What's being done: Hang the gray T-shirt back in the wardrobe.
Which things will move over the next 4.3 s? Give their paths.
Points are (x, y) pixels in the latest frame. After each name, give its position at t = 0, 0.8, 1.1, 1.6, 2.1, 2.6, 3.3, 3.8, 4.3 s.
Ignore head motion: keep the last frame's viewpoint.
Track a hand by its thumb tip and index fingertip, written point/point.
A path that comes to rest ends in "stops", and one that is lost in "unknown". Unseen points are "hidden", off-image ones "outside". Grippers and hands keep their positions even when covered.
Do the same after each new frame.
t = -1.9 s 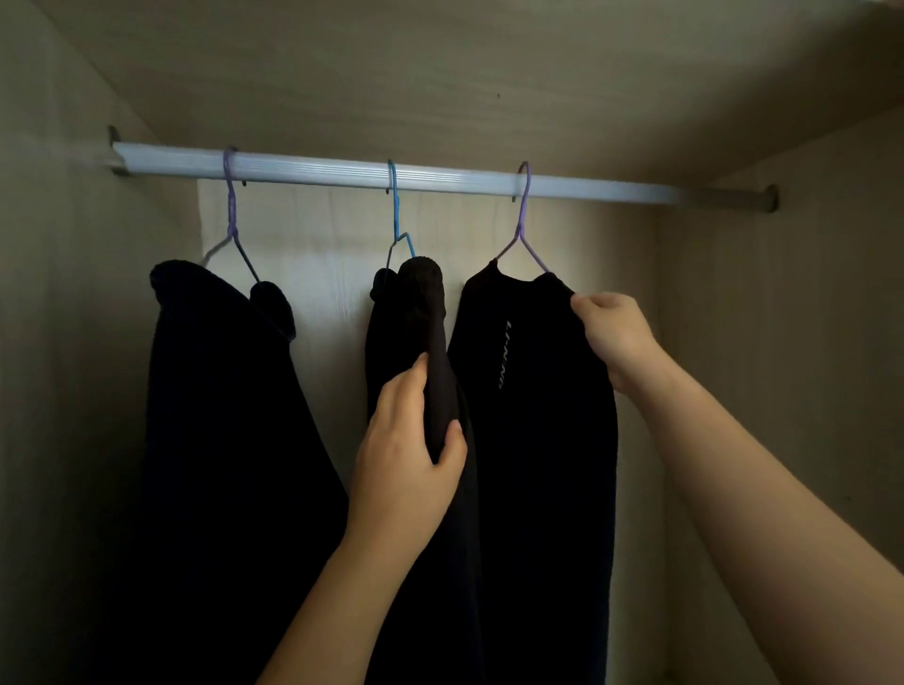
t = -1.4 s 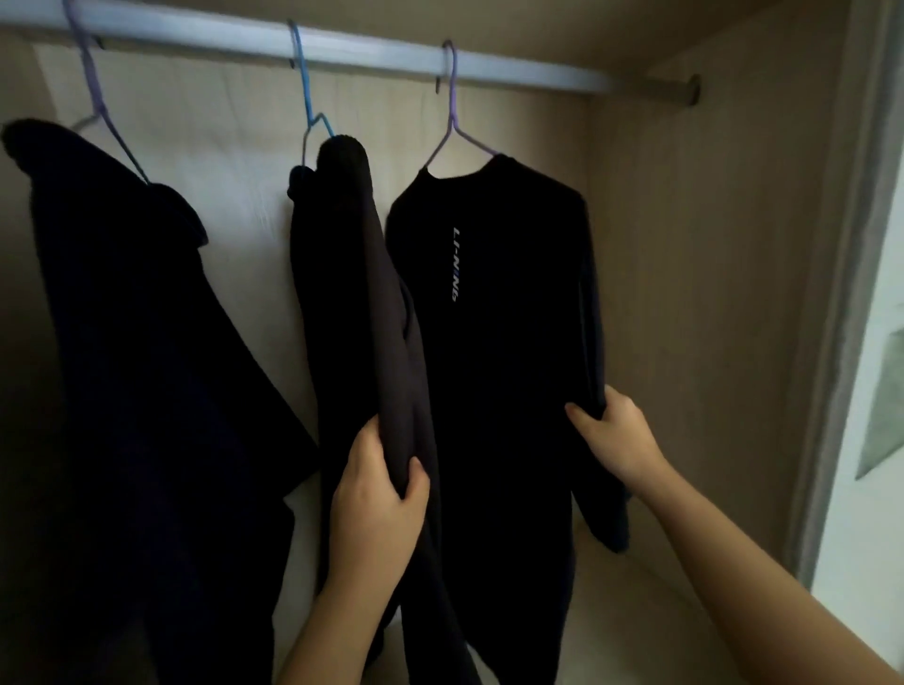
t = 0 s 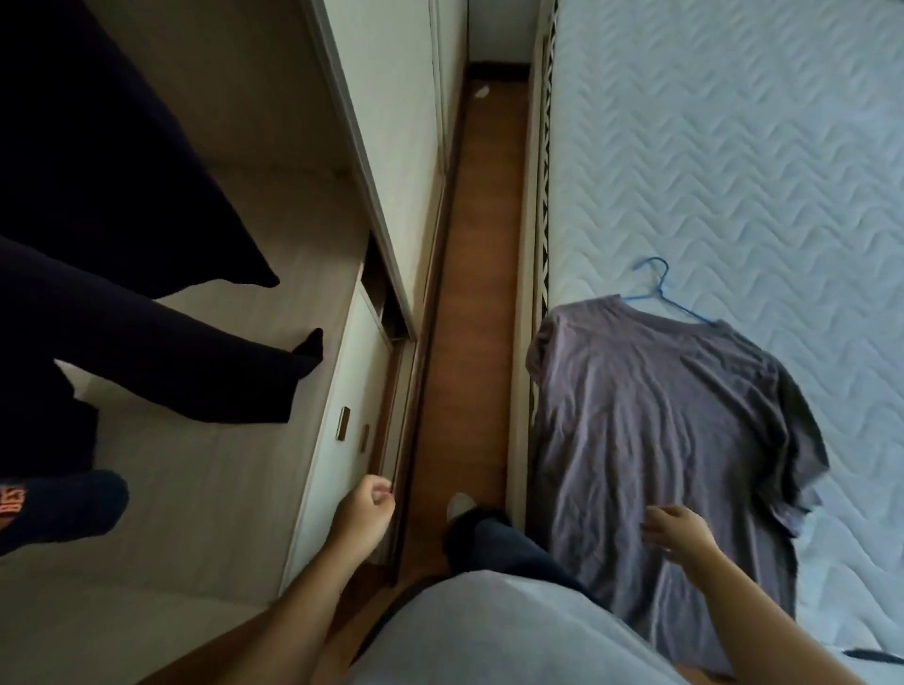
gray T-shirt on a blue hanger: (664, 459) (664, 459) (664, 459) (664, 459) (664, 459) (712, 321) (774, 341) outside hidden
left hand: (389, 494)/(391, 488) (404, 596)/(410, 588) (413, 614)/(414, 605) (616, 548)/(610, 536) (579, 351)/(573, 347) (572, 314)/(566, 304) (610, 315)/(606, 313) (638, 413)/(644, 416) (645, 562)/(658, 585)
right hand: (653, 518)/(645, 527) outside outside outside (765, 418)/(763, 418) (744, 350)/(752, 344) (796, 413)/(799, 411) outside outside

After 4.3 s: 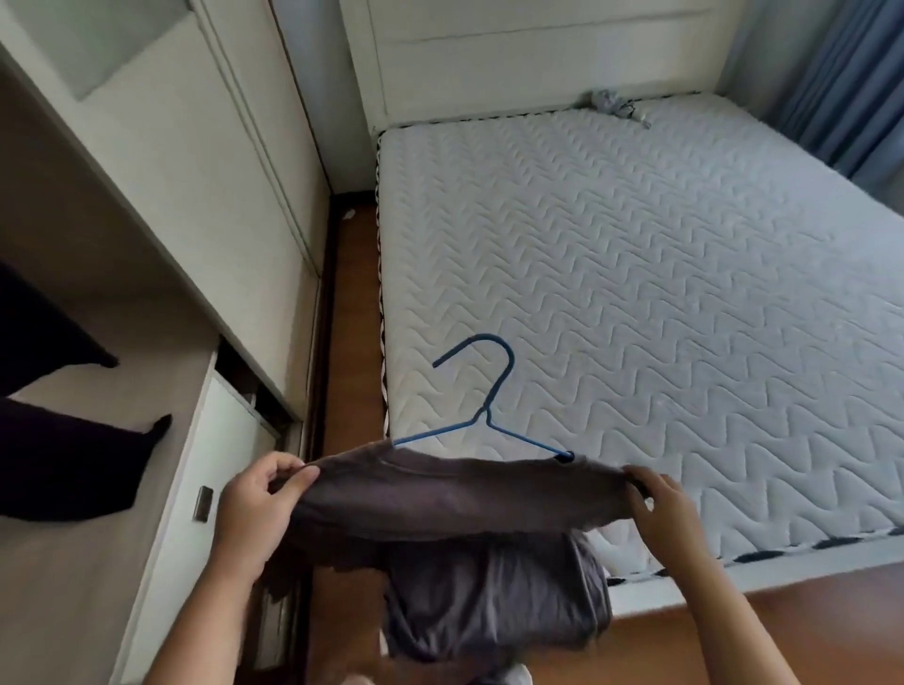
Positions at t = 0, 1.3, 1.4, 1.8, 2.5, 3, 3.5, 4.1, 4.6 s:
gray T-shirt on a blue hanger: (473, 551) (223, 394) (228, 386) (266, 343) (66, 246) outside outside outside outside
left hand: (314, 464)/(312, 472) outside outside outside outside outside outside outside outside
right hand: (631, 485)/(620, 466) (404, 47)/(421, 93) (406, 64)/(422, 113) (378, 77)/(388, 111) (24, 37)/(55, 94) outside outside outside outside

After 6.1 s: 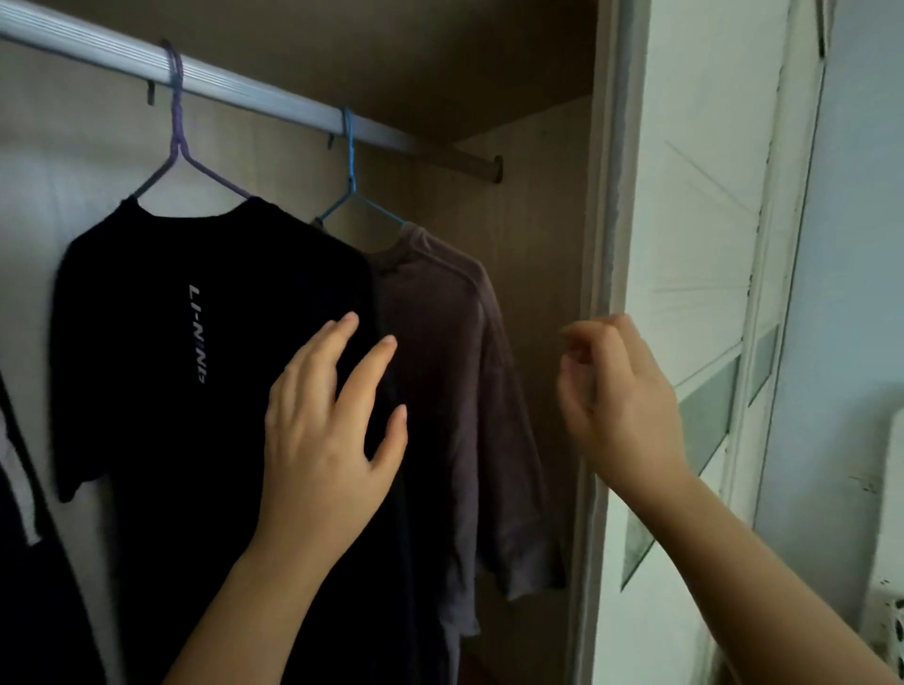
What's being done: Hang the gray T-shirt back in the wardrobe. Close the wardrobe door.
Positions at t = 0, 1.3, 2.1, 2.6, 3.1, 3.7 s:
white sliding wardrobe door: (678, 353) (694, 475) hidden hidden hidden hidden
left hand: (394, 402)/(383, 337) (343, 673)/(334, 631) unknown
right hand: (561, 357)/(565, 330) (545, 496)/(579, 448) unknown

